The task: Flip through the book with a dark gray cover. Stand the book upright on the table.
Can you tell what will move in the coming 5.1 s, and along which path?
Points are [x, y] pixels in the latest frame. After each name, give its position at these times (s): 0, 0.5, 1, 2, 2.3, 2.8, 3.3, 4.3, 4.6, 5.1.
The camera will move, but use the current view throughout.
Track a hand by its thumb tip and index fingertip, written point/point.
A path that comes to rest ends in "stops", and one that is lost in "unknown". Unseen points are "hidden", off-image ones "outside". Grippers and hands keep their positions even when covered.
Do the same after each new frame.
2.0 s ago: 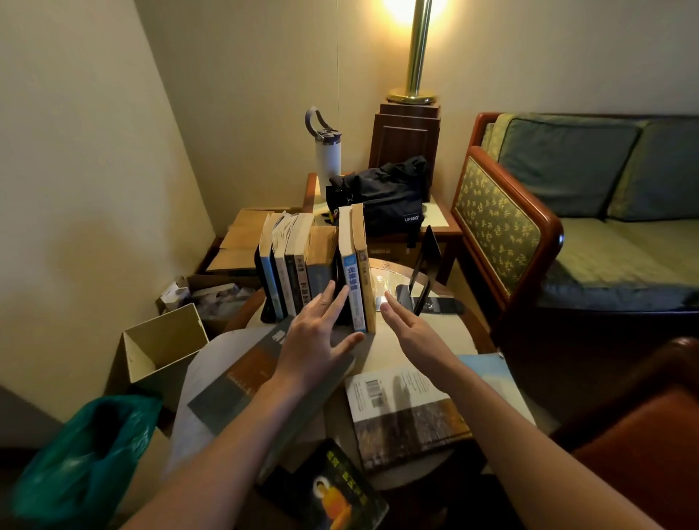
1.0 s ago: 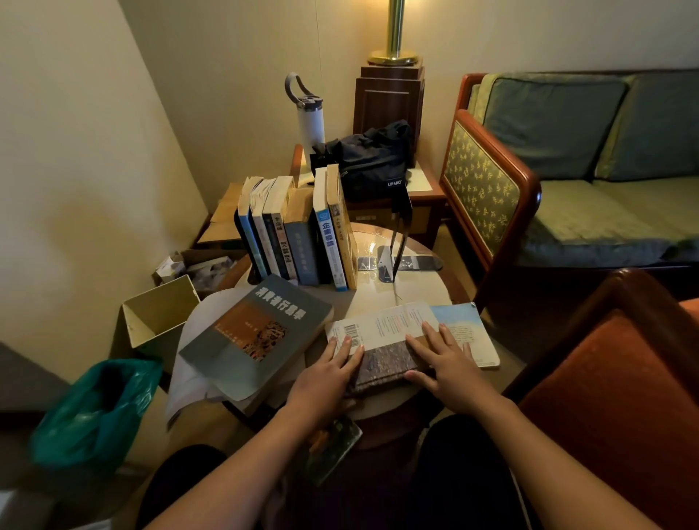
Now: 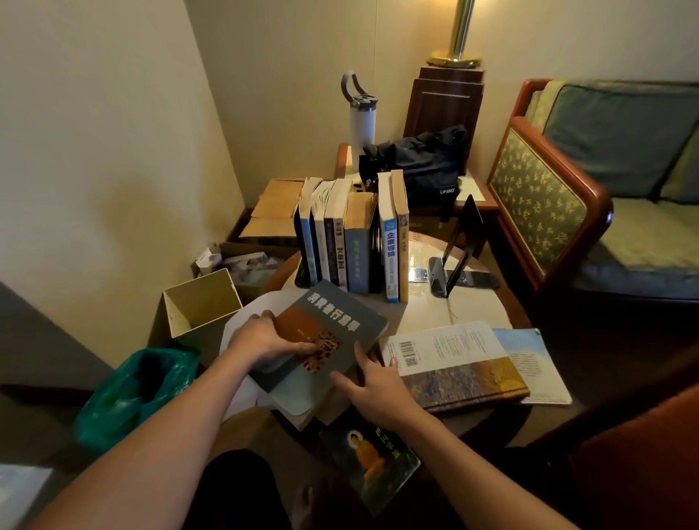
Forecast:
dark gray book with orange patch: [317, 344] [317, 347] [346, 295] [450, 302] [450, 320] [452, 321] [451, 257] [415, 236] [411, 229] [411, 230]
left hand: [317, 346]/[278, 324] [304, 327]/[298, 296] [319, 313]/[276, 236] [460, 297]/[457, 264] [436, 295]/[470, 296] [429, 259]/[429, 243] [396, 207]/[398, 186] [408, 249]/[399, 188] [406, 244]/[398, 192] [402, 238]/[407, 191]
right hand: [333, 371]/[354, 334] [330, 359]/[357, 332] [397, 273]/[369, 299] [471, 254]/[509, 242] [453, 261]/[508, 223] [486, 259]/[502, 224] [465, 200]/[478, 173] [426, 201]/[427, 192] [424, 207]/[420, 200] [416, 221]/[419, 209]

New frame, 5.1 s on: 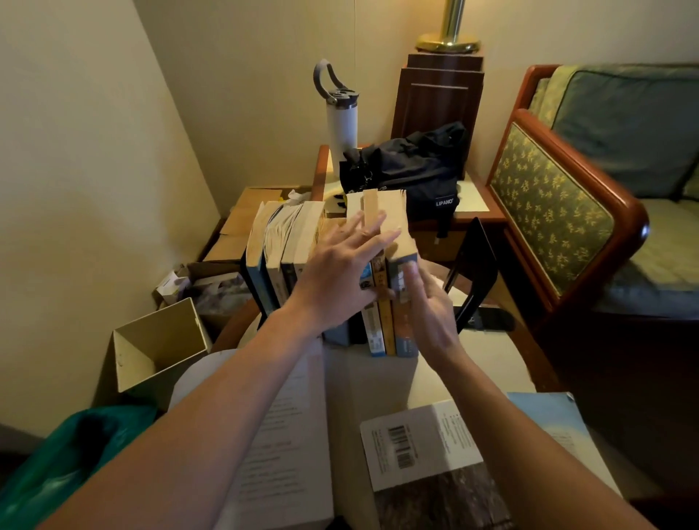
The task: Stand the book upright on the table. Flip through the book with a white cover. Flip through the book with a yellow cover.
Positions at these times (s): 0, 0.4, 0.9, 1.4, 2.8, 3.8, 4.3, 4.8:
dark gray book with orange patch: [400, 271] [399, 272] [398, 275] [401, 292] [381, 305] stops
yellow book with white pages: [284, 443] [284, 443] [284, 443] [284, 443] [247, 435] [207, 497] [266, 428] [261, 429]
left hand: [388, 286]/[391, 223] [386, 287]/[393, 228] [378, 293]/[384, 218] [382, 369]/[348, 285] [173, 459]/[184, 458] [107, 454]/[136, 398] [273, 477]/[241, 413] [228, 440]/[208, 397]
right hand: [405, 267]/[409, 244] [400, 332]/[414, 275] [398, 333]/[416, 272] [382, 370]/[420, 300] [254, 466]/[270, 395] [256, 429]/[282, 371] [288, 438]/[298, 394] [259, 471]/[287, 397]

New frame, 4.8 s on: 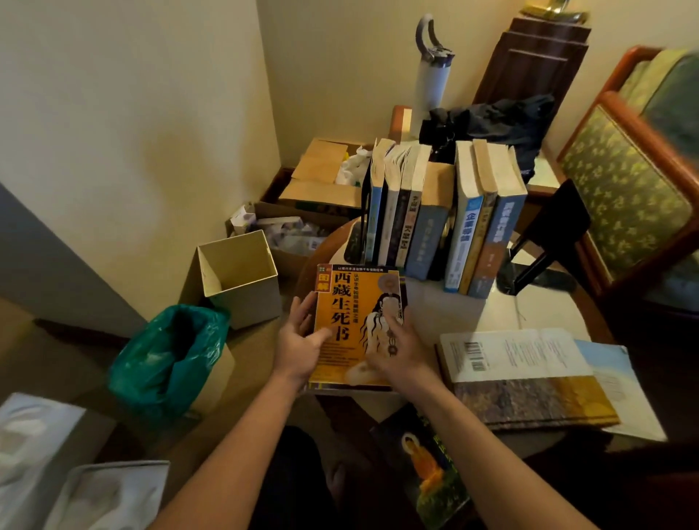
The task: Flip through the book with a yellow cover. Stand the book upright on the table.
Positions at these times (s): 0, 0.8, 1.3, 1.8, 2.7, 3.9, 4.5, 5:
yellow book with white pages: [356, 326] [354, 332] [379, 311] [390, 301] [425, 331] [492, 102] [455, 132] [452, 123]
left hand: [333, 327]/[319, 292] [341, 326]/[337, 295] [366, 298]/[332, 233] [376, 314]/[334, 243] [379, 288]/[384, 266] [390, 249]/[381, 210] [396, 257]/[389, 214] [397, 263]/[392, 216]
right hand: [360, 351]/[379, 305] [373, 361]/[385, 307] [403, 280]/[411, 271] [418, 264]/[415, 251] [461, 274]/[482, 212] [616, 8]/outside [531, 62]/outside [507, 54]/outside

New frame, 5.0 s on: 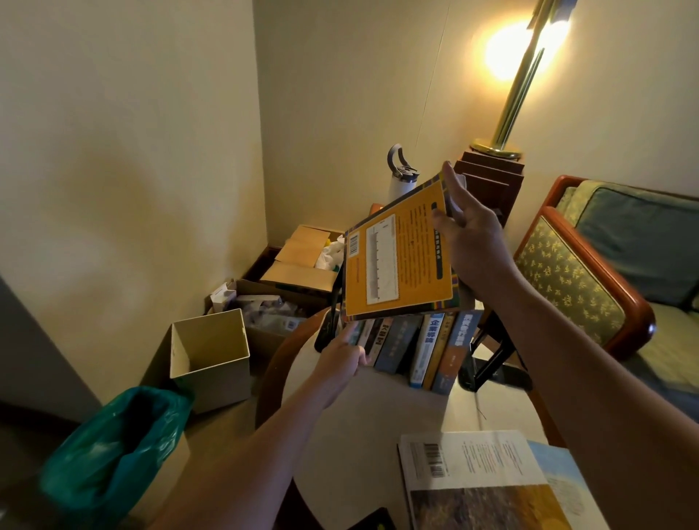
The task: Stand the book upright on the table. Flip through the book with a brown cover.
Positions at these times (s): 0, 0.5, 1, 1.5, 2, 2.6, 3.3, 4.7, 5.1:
yellow book with white pages: [401, 251] [376, 273] [362, 282] [344, 300] [354, 277] [342, 282] [342, 293] stops
left hand: [360, 360]/[358, 314] [340, 332]/[356, 336] [341, 334]/[339, 312] [343, 328]/[326, 299] [346, 297]/[336, 271] [352, 287]/[335, 254] [345, 347]/[334, 296] [415, 470]/[385, 408] [443, 504]/[438, 490]
right hand: [437, 210]/[450, 159] [407, 238]/[422, 195] [372, 251]/[375, 209] [359, 259]/[360, 222] [342, 251]/[356, 234] [349, 261]/[353, 243] [369, 341]/[371, 301] [434, 461]/[448, 402] [488, 493]/[510, 449]

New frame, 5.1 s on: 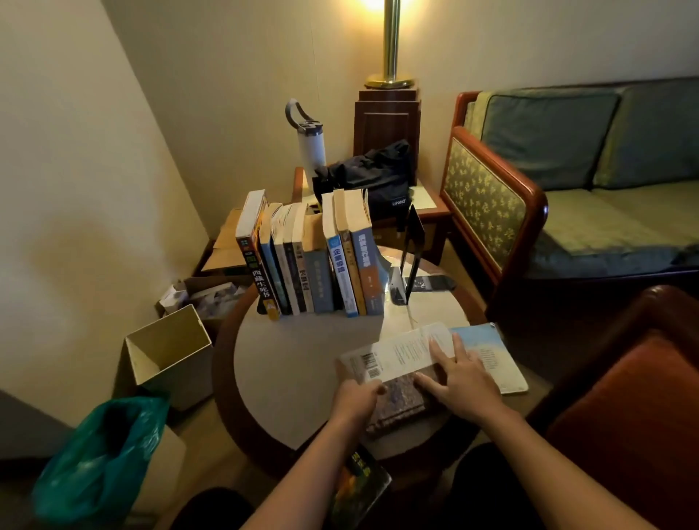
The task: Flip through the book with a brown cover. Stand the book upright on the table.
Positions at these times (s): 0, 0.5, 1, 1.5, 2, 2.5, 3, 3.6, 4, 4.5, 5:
brown and white hardcover book: [404, 374] [401, 367] [400, 368] [400, 367] [394, 370] [381, 360] [375, 323] [391, 329] [401, 290] [393, 255] [383, 252]
left hand: [380, 394]/[378, 386] [385, 391]/[372, 369] [365, 372]/[337, 352] [348, 362]/[354, 355] [368, 366]/[370, 346] [334, 356]/[331, 331] [362, 338]/[359, 313] [342, 310]/[332, 277] [355, 241]/[352, 204] [351, 243]/[353, 215] [348, 258]/[352, 218]
right hand: [415, 374]/[431, 336] [410, 370]/[427, 332] [407, 366]/[431, 327] [411, 362]/[441, 320] [408, 364]/[435, 319] [418, 347]/[428, 309] [381, 300]/[375, 260] [398, 298]/[399, 256] [405, 250]/[404, 216] [387, 230]/[384, 202] [377, 224]/[389, 214]

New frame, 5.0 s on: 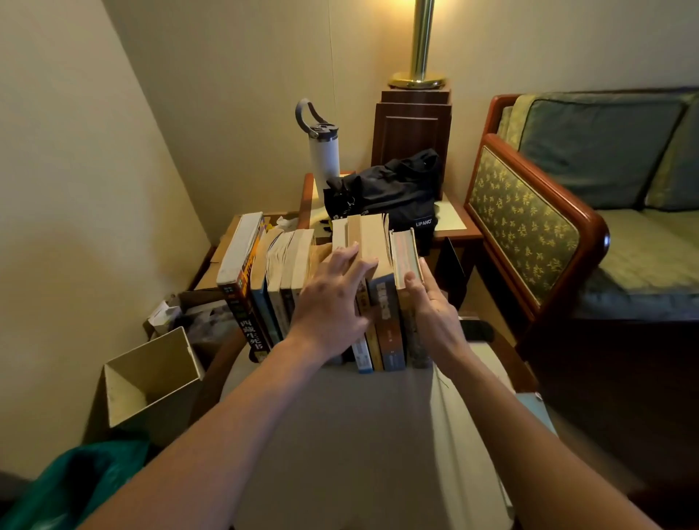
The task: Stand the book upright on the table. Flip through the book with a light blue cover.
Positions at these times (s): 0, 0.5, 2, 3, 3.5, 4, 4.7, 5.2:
light blue booklet: [535, 413] [535, 413] [535, 413] [496, 423] [442, 444] [421, 439] [374, 455] [381, 460]
left hand: [366, 312]/[374, 260] [369, 302]/[381, 248] outside [352, 485]/[337, 463] [345, 474]/[335, 459] [318, 475]/[320, 460] [339, 473]/[344, 472] [336, 492]/[318, 445]
right hand: [406, 271]/[421, 253] [405, 273]/[423, 244] outside/[414, 466] [489, 476]/[535, 418] [438, 505]/[490, 432] [436, 460]/[443, 447] [369, 516]/[366, 500] [363, 509]/[377, 401]

